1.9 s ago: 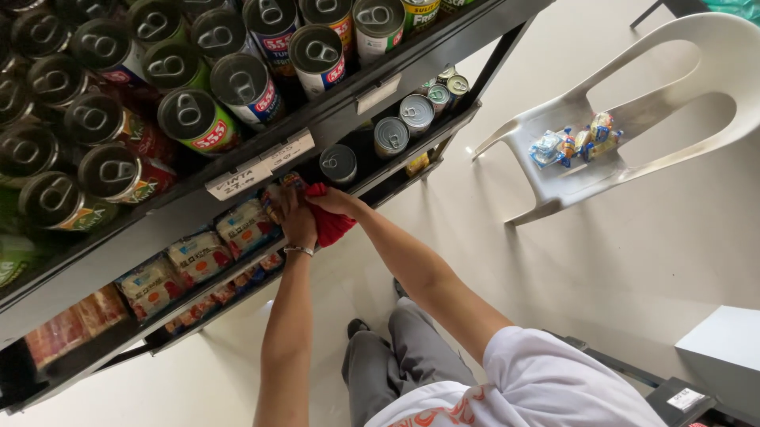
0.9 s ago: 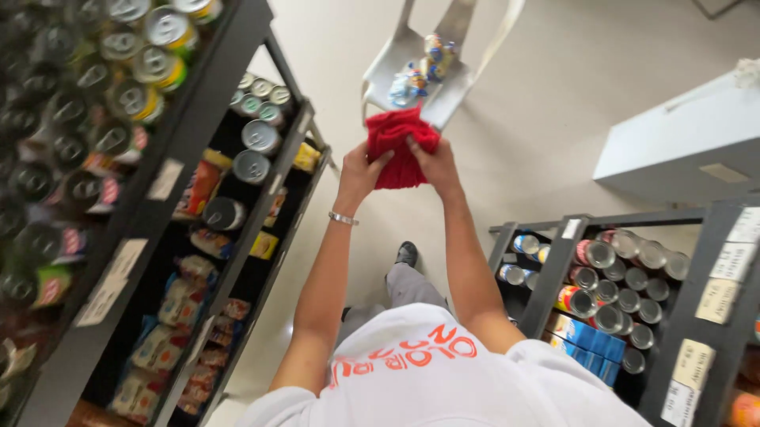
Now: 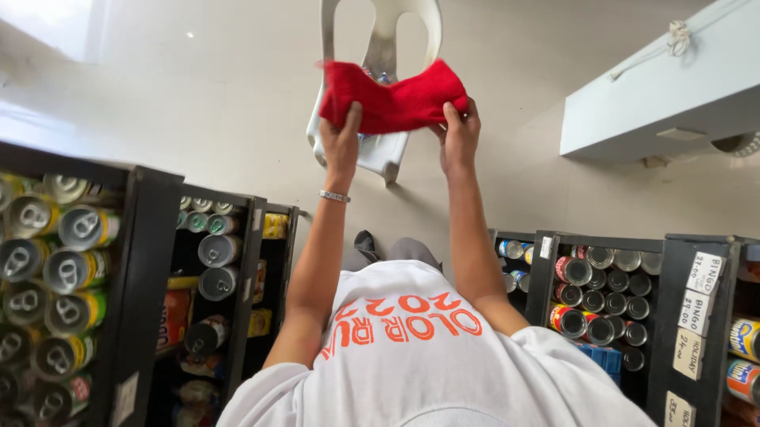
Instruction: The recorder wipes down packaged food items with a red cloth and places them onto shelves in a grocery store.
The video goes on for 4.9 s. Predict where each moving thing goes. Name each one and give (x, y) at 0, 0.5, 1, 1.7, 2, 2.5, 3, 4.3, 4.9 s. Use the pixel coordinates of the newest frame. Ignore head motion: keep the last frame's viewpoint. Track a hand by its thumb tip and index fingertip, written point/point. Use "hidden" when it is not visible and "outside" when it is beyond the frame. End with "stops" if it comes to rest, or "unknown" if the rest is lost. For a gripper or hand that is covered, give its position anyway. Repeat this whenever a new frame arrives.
red cloth: (393, 102) (421, 73) (421, 59) (418, 57) (398, 65) (380, 91) (374, 75) (396, 109) (400, 101)
left hand: (355, 109)/(354, 115) (400, 65)/(404, 39) (394, 33)/(376, 12) (392, 57)/(388, 41) (385, 52)/(388, 34) (379, 69)/(391, 36) (347, 46)/(357, 23) (362, 85)/(363, 64) (365, 84)/(381, 89)
right hand: (447, 104)/(451, 96) (443, 63)/(450, 55) (427, 50)/(442, 42) (441, 47)/(444, 36) (438, 44)/(447, 37) (390, 86)/(401, 32) (411, 64)/(415, 36) (412, 67)/(399, 62) (412, 69)/(403, 65)

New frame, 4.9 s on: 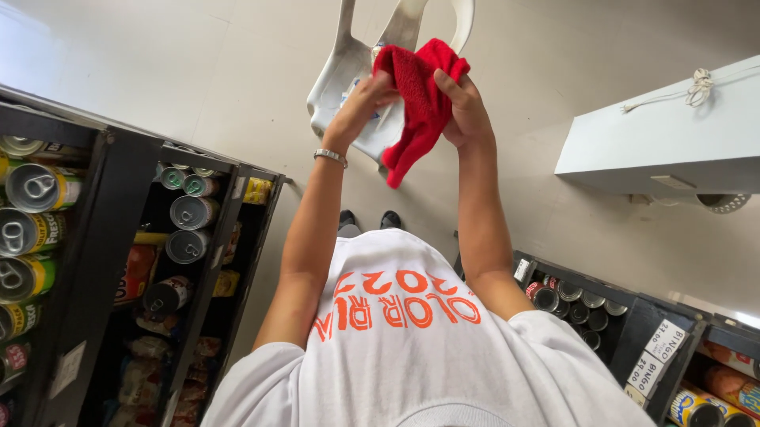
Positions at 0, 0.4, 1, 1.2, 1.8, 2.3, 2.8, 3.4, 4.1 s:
red cloth: (419, 104) (399, 91) (402, 76) (395, 77) (397, 61) (402, 57) (428, 39) (437, 116) (438, 119)
left hand: (386, 78)/(402, 85) (376, 43)/(385, 39) (361, 38)/(357, 3) (345, 23)/(349, 13) (346, 15)/(347, 3) (341, 22)/(351, 2) outside (412, 21)/outside (463, 79)/(465, 71)
right hand: (441, 75)/(432, 66) (433, 98)/(424, 91) (458, 74)/(495, 23) (459, 60)/(454, 36) (459, 62)/(454, 31) (474, 59)/(471, 30) (529, 33)/(520, 21) (523, 36)/(510, 36) (460, 72)/(477, 45)

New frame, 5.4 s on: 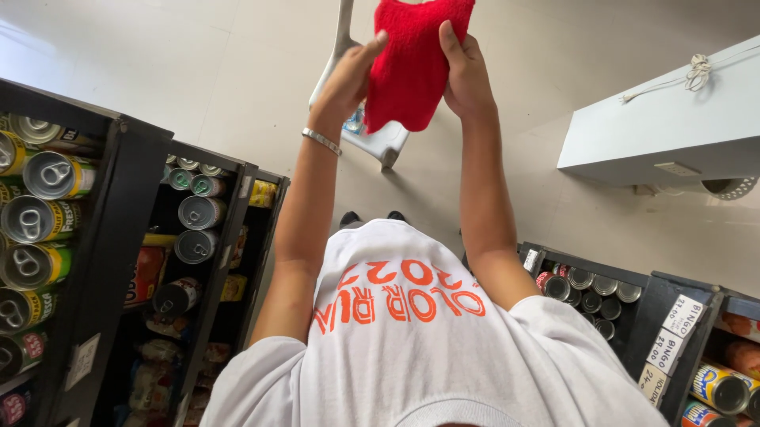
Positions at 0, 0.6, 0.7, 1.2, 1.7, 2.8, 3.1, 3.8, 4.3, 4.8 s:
red cloth: (411, 62) (423, 68) (420, 72) (446, 69) (424, 78) (389, 45) (379, 42) (436, 33) (428, 60) (422, 77)
left hand: (379, 37)/(380, 68) (393, 49)/(403, 39) (397, 54)/(402, 49) (389, 65)/(396, 54) (389, 68)/(389, 20) (344, 8)/outside (341, 21)/(351, 15) (403, 1)/outside (386, 52)/(366, 51) (382, 68)/(364, 61)
right hand: (449, 28)/(429, 48) (442, 80)/(438, 48) (441, 75)/(434, 50) (453, 80)/(462, 86) (433, 58)/(447, 14) (422, 49)/(431, 3) (396, 48)/outside (448, 32)/(441, 28) (434, 47)/(430, 60) (432, 56)/(430, 76)

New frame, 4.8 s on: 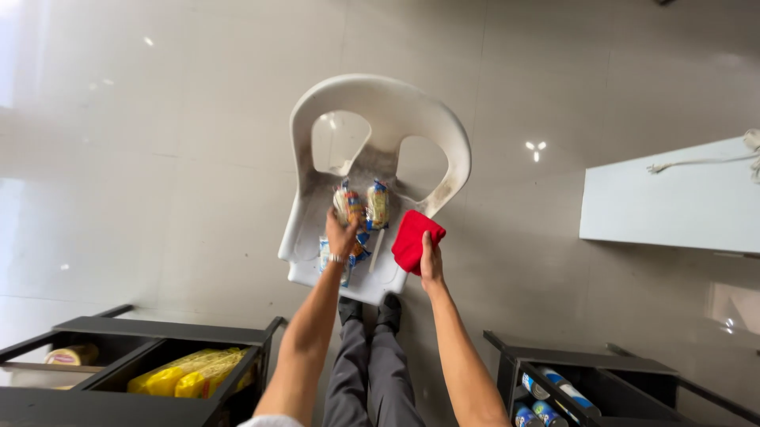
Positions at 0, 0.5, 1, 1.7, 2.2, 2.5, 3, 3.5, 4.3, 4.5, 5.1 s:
red cloth: (416, 241) (377, 267) outside outside outside outside outside outside outside outside outside
clear noodle packet with blue ends: (346, 204) (349, 259) outside outside outside outside outside outside outside outside outside
left hand: (360, 217)/(336, 207) (360, 276)/(355, 256) outside outside outside outside unknown
right hand: (424, 223)/(423, 228) (366, 300)/(369, 265) outside outside outside outside outside outside outside outside outside

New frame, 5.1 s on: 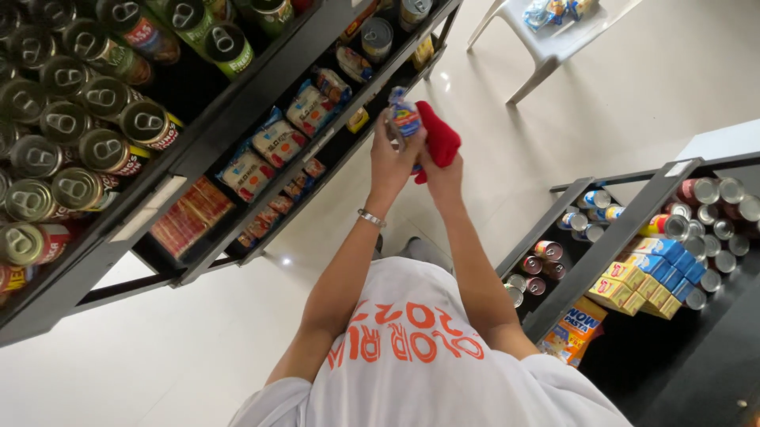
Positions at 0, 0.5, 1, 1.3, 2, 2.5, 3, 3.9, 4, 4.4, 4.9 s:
red cloth: (437, 136) (402, 113) (382, 73) (371, 63) (363, 86) (493, 69) (637, 31) outside outside outside outside
clear noodle packet with blue ends: (406, 126) (352, 104) (342, 81) (335, 71) (336, 66) stops
left hand: (428, 130)/(390, 109) (365, 92)/(340, 95) (345, 66)/(319, 67) (333, 53)/(318, 61) (335, 73)/(333, 76) (496, 52)/(483, 70) (632, 13)/(624, 18) outside outside (594, 3)/outside (591, 5)/outside
right hand: (422, 147)/(428, 144) (399, 100)/(404, 105) (381, 53)/(383, 63) (369, 40)/(371, 52) (362, 70)/(363, 79) (497, 64)/(498, 64) (657, 17)/(642, 26) outside outside outside outside

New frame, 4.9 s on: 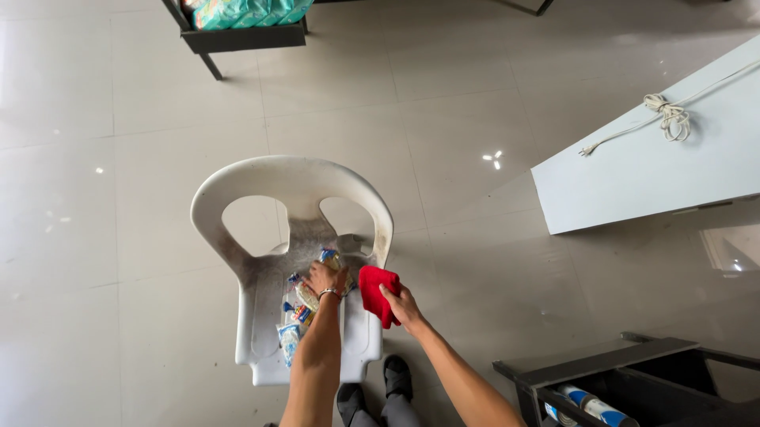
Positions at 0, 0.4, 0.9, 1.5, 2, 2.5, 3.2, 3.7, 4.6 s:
red cloth: (378, 294) (358, 296) outside outside hidden hidden hidden hidden hidden
clear noodle packet with blue ends: (334, 268) (343, 313) (231, 385) outside outside hidden hidden hidden hidden
left hand: (349, 267)/(321, 266) (337, 319)/(327, 286) (262, 394)/(262, 321) outside outside unknown
right hand: (376, 284)/(379, 293) (358, 309)/(365, 272) outside/(259, 424) outside unknown

